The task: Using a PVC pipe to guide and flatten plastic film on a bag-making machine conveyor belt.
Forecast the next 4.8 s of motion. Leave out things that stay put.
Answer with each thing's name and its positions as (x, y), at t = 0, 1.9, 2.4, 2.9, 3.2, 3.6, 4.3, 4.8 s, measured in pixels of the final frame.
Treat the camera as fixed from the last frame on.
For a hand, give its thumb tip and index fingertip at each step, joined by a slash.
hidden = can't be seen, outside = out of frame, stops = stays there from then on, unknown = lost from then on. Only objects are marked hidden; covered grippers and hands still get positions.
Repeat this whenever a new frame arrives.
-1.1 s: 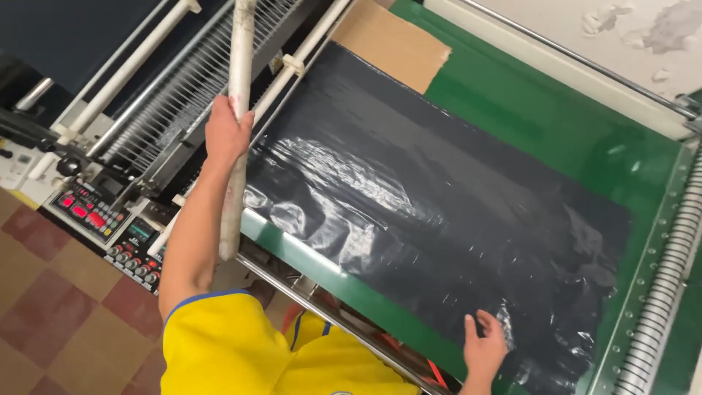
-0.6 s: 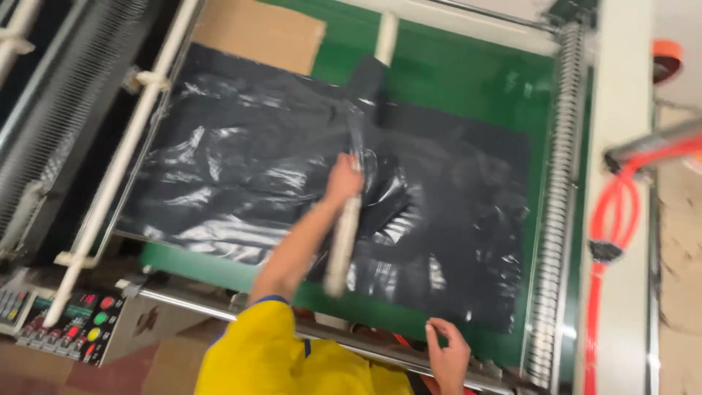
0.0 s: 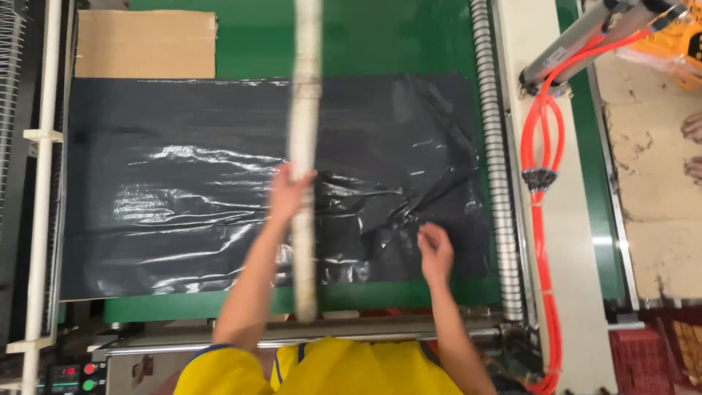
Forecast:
white PVC pipe: (303, 148) hidden hidden hidden (120, 185) (379, 154) (103, 212) outside
black plastic film sheets: hidden hidden hidden hidden (186, 181) (262, 172) (304, 189) (285, 185)
right hand: (418, 237)/(427, 230) (326, 302)/(328, 293) (362, 281)/(363, 273) (366, 307)/(366, 302) (392, 312)/(392, 307) (400, 302)/(399, 301) (416, 279)/(436, 254) (361, 276)/(368, 260)

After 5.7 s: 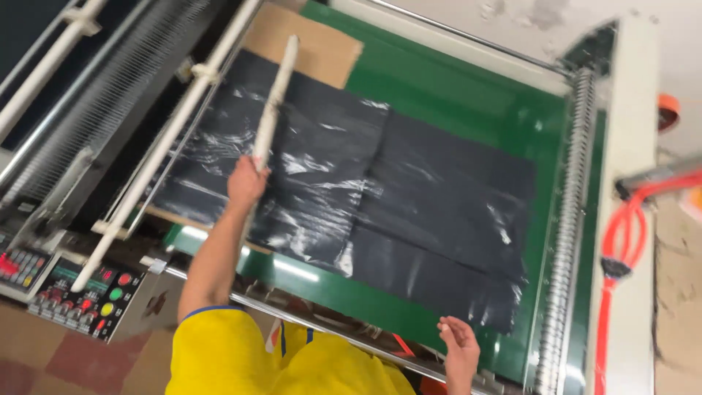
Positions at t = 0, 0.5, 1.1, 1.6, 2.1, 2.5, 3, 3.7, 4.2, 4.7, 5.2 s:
white PVC pipe: (263, 145) (495, 247) (245, 126) (185, 114) (478, 218) (386, 167) (164, 105) (440, 207) (422, 173) (394, 168) (368, 163)
black plastic film sheets: (351, 192) (335, 185) (356, 193) (356, 193) (329, 177) (346, 182) (350, 183) (330, 186) (405, 193) (362, 195) (346, 184)
left hand: (270, 169)/(253, 165) (498, 258)/(482, 253) (258, 156)/(242, 152) (203, 137)/(182, 134) (482, 230)/(471, 224) (390, 184)/(379, 184) (180, 133)/(160, 129) (441, 222)/(436, 207) (427, 204)/(414, 188) (218, 166)/(226, 154) (374, 184)/(361, 179)
right hand: (445, 325)/(448, 318) (460, 365)/(461, 361) (448, 304)/(469, 299) (437, 284)/(443, 279) (457, 354)/(458, 352) (445, 312)/(463, 300) (421, 286)/(432, 281) (430, 330)/(430, 326) (440, 306)/(459, 293) (404, 308)/(418, 302) (405, 334)/(407, 328)

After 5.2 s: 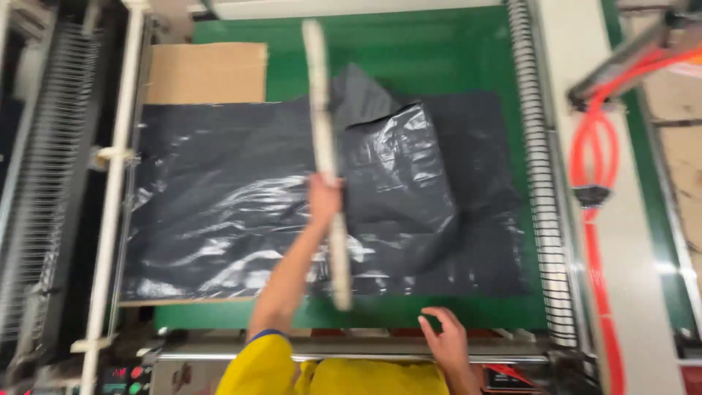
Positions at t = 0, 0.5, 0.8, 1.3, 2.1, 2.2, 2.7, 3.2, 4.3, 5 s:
white PVC pipe: (326, 162) (450, 164) (272, 147) (117, 226) (476, 200) (441, 197) (109, 235) (231, 181) (139, 223) (323, 171)
black plastic film sheets: (307, 197) (322, 203) (322, 203) (322, 203) (310, 205) (318, 218) (318, 218) (301, 220) (336, 219) (303, 211)
left hand: (340, 181)/(326, 180) (457, 179)/(441, 176) (290, 175)/(276, 172) (140, 229)/(117, 236) (481, 218)/(465, 215) (444, 216)/(428, 210) (134, 241)/(113, 248) (251, 192)/(235, 195) (167, 241)/(149, 246) (324, 175)/(318, 176)
right hand: (423, 317)/(424, 311) (482, 286)/(480, 287) (611, 341)/(535, 300) (367, 303)/(371, 311) (451, 354)/(460, 365) (448, 344)/(453, 352) (428, 284)/(438, 270) (365, 357)/(365, 350) (396, 331)/(401, 309) (347, 317)/(345, 304)

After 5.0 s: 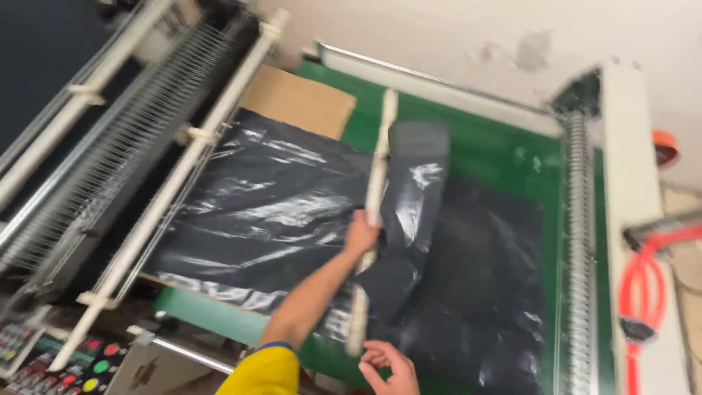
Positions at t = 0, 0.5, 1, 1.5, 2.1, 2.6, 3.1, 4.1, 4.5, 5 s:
white PVC pipe: (373, 214) (501, 263) (262, 211) (257, 205) (492, 278) (258, 215) (200, 229) (335, 242) (181, 210) (293, 208)
black plastic film sheets: (346, 241) (349, 237) (371, 249) (373, 253) (352, 237) (323, 248) (361, 257) (375, 255) (365, 251) (365, 251)
left hand: (374, 218)/(366, 217) (507, 288)/(489, 283) (277, 227)/(258, 224) (272, 221)/(253, 215) (502, 289)/(484, 280) (275, 238)/(262, 235) (216, 245)/(200, 245) (343, 254)/(327, 244) (191, 232)/(172, 225) (300, 231)/(285, 223)
right hand: (364, 358)/(364, 345) (470, 364)/(471, 366) (441, 344)/(442, 346) (405, 370)/(405, 368) (470, 370)/(475, 370) (369, 357)/(370, 356) (410, 389)/(412, 393) (456, 380)/(476, 366) (432, 360)/(442, 356) outside

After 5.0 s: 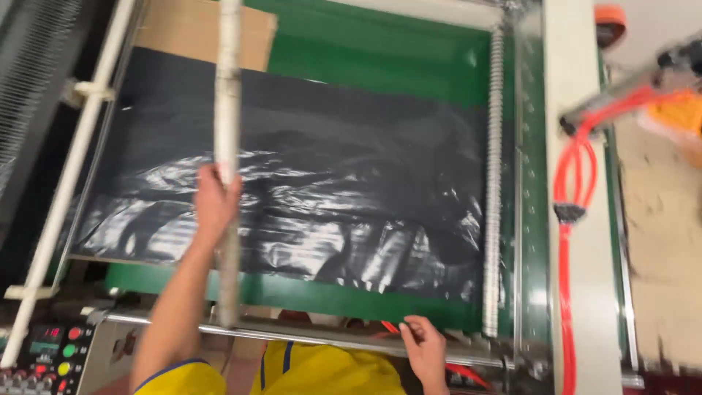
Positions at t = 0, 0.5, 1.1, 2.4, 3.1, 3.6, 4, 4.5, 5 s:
white PVC pipe: (227, 154) (414, 203) (275, 188) (392, 175) (253, 170) (64, 188) (143, 172) (135, 164) (390, 174)
black plastic film sheets: hidden hidden hidden (257, 163) (316, 192) (316, 192) (316, 192) (316, 192) (290, 163)
left hand: (241, 176)/(222, 171) (415, 216)/(404, 214) (282, 198)/(272, 198) (378, 192)/(385, 193) (265, 198)/(248, 192) (85, 195)/(58, 196) (151, 182)/(130, 179) (155, 176)/(135, 175) (342, 176)/(354, 172)
right hand: (403, 324)/(405, 320) (415, 339)/(415, 337) (368, 310)/(370, 310) (398, 341)/(399, 342) (420, 305)/(437, 286) (321, 295)/(317, 289) outside outside (416, 352)/(415, 336)

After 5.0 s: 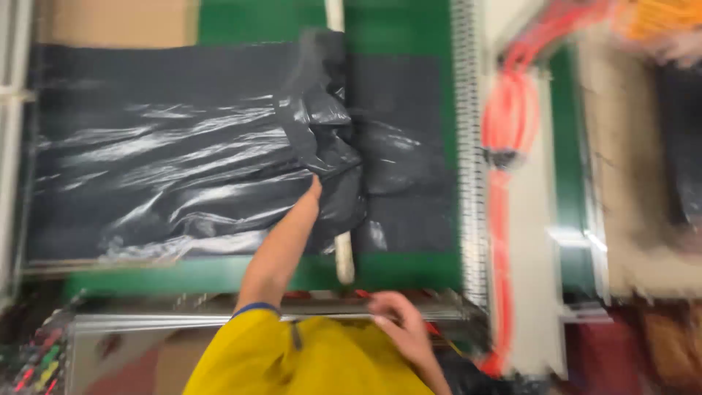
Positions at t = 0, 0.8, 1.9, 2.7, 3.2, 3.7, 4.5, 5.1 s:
white PVC pipe: (340, 137) (98, 163) (433, 158) (7, 213) (269, 158) (391, 156) outside (398, 157)
black plastic film sheets: (230, 148) (266, 167) (243, 172) (266, 178) (227, 183) (237, 198) (237, 198) (241, 187)
left hand: (290, 150)/(303, 143) (120, 197)/(100, 195) (436, 168)/(423, 169) (35, 221)/(14, 229) (261, 162)/(263, 165) (397, 159)/(385, 162) outside (385, 156)/(391, 149)
right hand: (377, 314)/(375, 299) (343, 235)/(355, 207) (385, 301)/(385, 298) (318, 261)/(322, 247) (368, 306)/(370, 299) (412, 312)/(416, 328) (296, 322)/(299, 310) (400, 328)/(402, 323)

